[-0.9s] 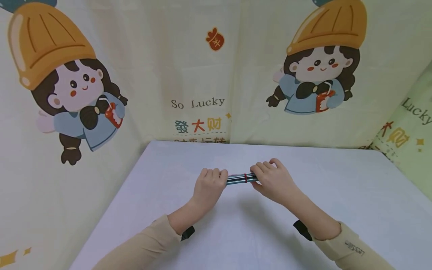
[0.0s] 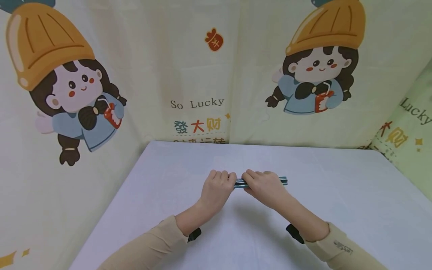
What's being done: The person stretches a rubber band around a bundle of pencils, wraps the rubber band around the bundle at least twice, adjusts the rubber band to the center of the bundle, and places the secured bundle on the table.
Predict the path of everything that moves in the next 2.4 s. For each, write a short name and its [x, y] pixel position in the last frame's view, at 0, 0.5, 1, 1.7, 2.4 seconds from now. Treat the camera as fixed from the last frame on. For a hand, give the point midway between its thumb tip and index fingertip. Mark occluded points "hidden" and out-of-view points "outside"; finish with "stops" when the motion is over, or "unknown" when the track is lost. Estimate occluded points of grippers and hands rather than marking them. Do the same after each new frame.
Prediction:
bundle of pencils with red rubber band: [247, 183] [242, 178] [247, 176] [254, 181] [254, 189]
left hand: [229, 178] [225, 176] [232, 174] [240, 181] [240, 189]
right hand: [247, 185] [251, 179] [259, 177] [265, 183] [266, 190]

